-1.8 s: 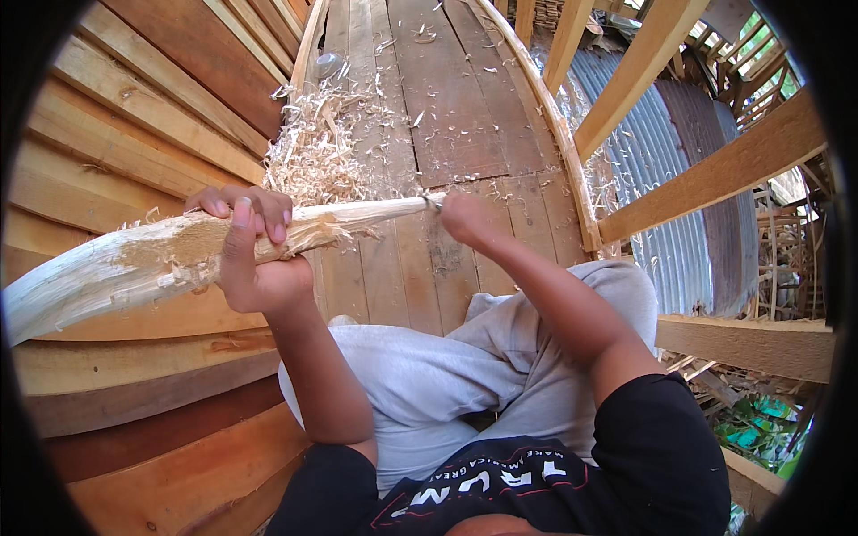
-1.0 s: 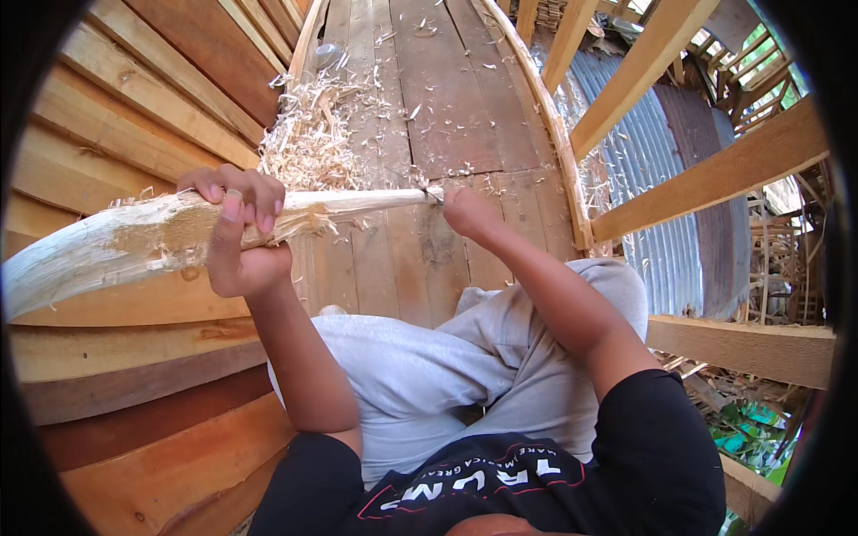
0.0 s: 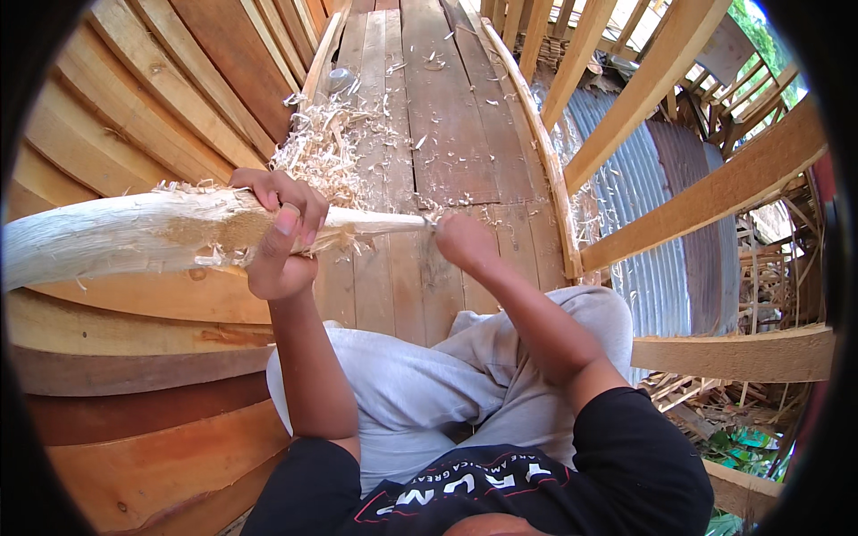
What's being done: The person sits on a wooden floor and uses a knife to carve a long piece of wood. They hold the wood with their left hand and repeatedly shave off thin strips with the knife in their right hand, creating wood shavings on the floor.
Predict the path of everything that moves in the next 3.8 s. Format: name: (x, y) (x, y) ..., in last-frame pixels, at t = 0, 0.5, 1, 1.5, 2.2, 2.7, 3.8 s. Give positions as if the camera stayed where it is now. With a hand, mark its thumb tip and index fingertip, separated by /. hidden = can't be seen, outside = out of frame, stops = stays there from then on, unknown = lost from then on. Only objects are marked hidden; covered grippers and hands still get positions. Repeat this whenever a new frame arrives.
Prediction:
carving knife: (430, 224) (404, 226) (431, 224) (427, 225) (436, 220) (439, 224) (438, 230)
left hand: (290, 217)/(268, 202) (279, 208)/(261, 196) (291, 195)/(268, 189) (253, 190)/(235, 188) (268, 197)/(246, 189) (280, 199)/(255, 188) (287, 228)/(260, 198)

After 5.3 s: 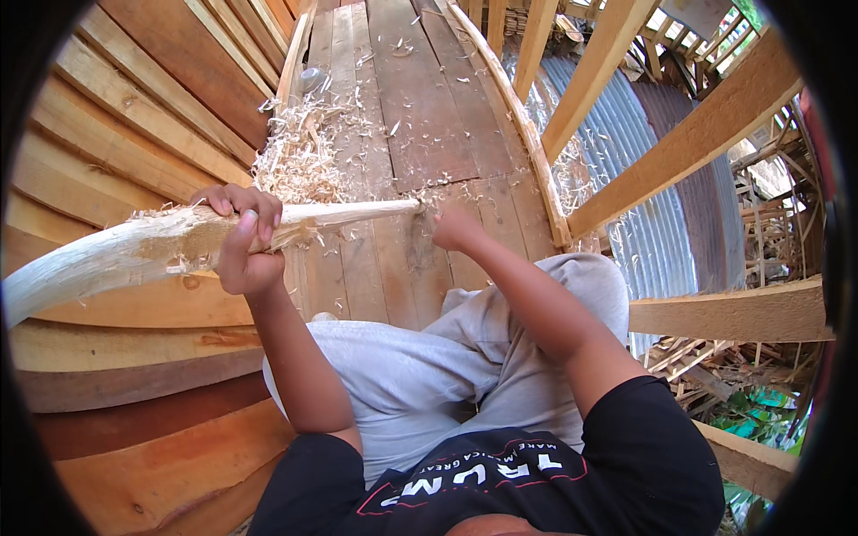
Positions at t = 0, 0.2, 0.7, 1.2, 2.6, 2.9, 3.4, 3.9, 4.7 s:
long pale tapered piece of wood: (212, 233) (214, 227) (196, 261) (148, 318) (132, 316) (136, 306) (147, 294) (145, 309) (141, 317)
carving knife: (428, 206) (427, 207) (425, 217) (436, 191) (340, 229) (412, 186) (431, 155) (362, 174) (426, 255)
left hand: (249, 218)/(224, 201) (251, 216)/(225, 198) (231, 245)/(204, 228) (150, 307)/(125, 302) (147, 294)/(129, 288) (159, 283)/(138, 275) (164, 274)/(141, 266) (159, 289)/(139, 278) (148, 300)/(128, 290)
right hand: (432, 221)/(443, 225) (434, 219)/(443, 223) (430, 215)/(439, 222) (444, 187)/(453, 183) (385, 106)/(399, 109) (451, 182)/(471, 176) (459, 171)/(465, 165) (418, 176)/(428, 167) (438, 261)/(442, 250)

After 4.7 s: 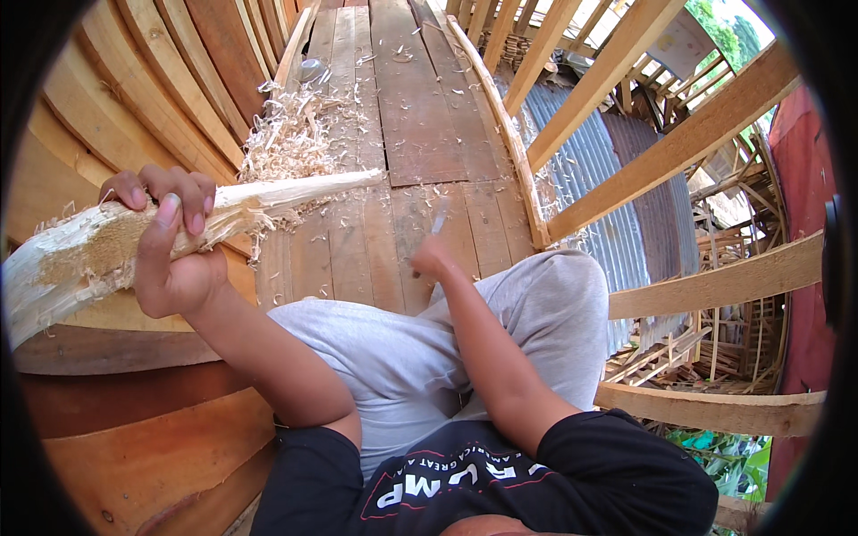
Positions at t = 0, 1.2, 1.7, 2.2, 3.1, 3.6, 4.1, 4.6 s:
carving knife: (433, 234) (456, 233) (441, 208) (435, 191) (432, 194) (420, 151) (455, 168) (445, 166)
left hand: (166, 211)/(139, 198) (161, 222)/(132, 203) (152, 219)/(127, 207) (154, 221)/(129, 209) (148, 229)/(121, 220) (138, 242)/(112, 230) stops
right hand: (422, 256)/(425, 246) (421, 260)/(422, 260) (424, 228)/(431, 226) (429, 205)/(431, 208) (429, 191)/(430, 198) (435, 170)/(435, 174) (479, 176)/(475, 171) (419, 160)/(418, 158)

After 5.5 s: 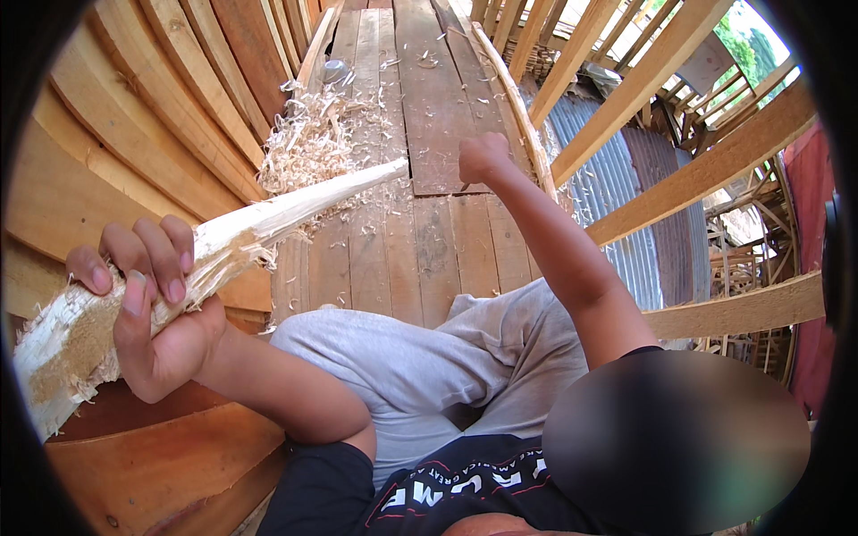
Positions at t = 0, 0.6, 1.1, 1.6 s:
long pale tapered piece of wood: (134, 289) (163, 254) (146, 273) (147, 282)
carving knife: (466, 185) (468, 182) (469, 179) (443, 176)
left hand: (135, 295)/(100, 277) (195, 237)/(159, 214) (172, 258)/(132, 237) (173, 268)/(129, 246)

